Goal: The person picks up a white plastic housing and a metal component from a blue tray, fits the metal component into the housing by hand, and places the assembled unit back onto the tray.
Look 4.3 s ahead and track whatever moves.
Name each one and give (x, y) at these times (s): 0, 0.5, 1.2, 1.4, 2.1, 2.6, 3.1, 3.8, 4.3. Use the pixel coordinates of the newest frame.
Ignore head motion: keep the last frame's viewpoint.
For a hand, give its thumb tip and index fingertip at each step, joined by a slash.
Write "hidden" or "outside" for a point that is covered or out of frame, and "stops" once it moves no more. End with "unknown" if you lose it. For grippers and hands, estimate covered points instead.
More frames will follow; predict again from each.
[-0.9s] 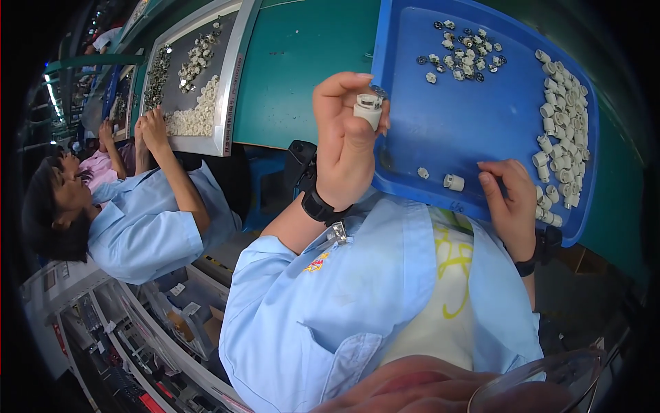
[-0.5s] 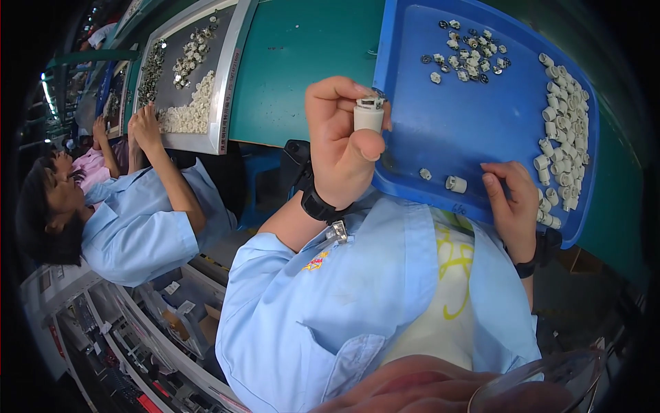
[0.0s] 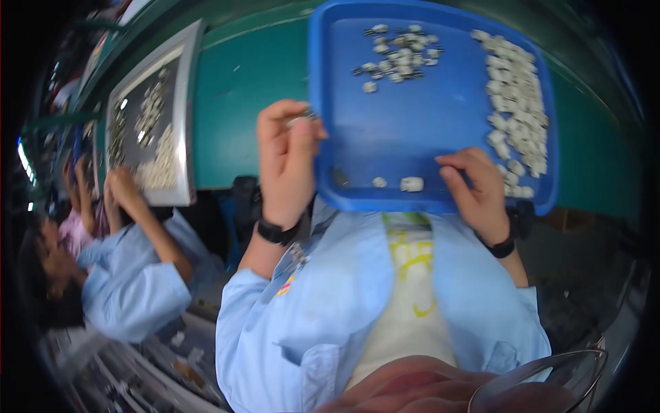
blue plastic tray: (433, 108) (438, 111) (429, 108) (434, 101) (449, 124) stops
white plastic housing with metal insert: (305, 121) (302, 129) (303, 111) (265, 119) hidden hidden hidden hidden hidden
left hand: (310, 131)/(298, 111) (324, 121)/(309, 110) (313, 109)/(309, 99) (270, 113)/(264, 102) (119, 156)/(117, 153) (301, 139)/(308, 125) (278, 135)/(279, 122) (285, 134)/(290, 126) (286, 136)/(290, 128)
right hand: (453, 169)/(450, 161) (546, 155)/(548, 154) (550, 149)/(553, 149) (553, 148)/(555, 149) (563, 179)/(566, 183) (514, 128)/(525, 117) (431, 98)/(444, 98) (453, 68)/(470, 73) (460, 76)/(470, 84)

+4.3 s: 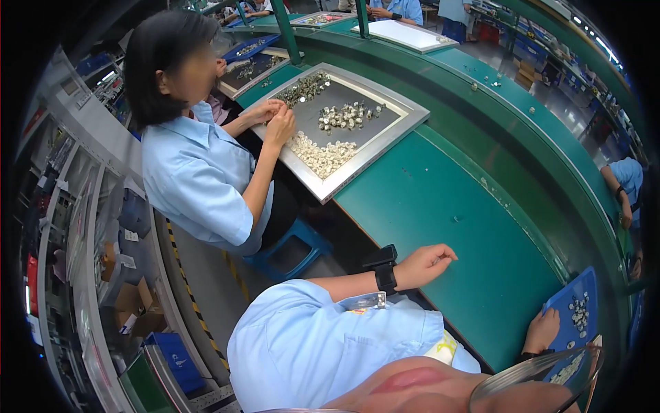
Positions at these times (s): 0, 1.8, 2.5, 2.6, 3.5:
right hand: (544, 307)/(545, 315) (539, 355)/(537, 367) (547, 352)/(548, 359) (549, 351)/(553, 355) (541, 347)/(549, 349)

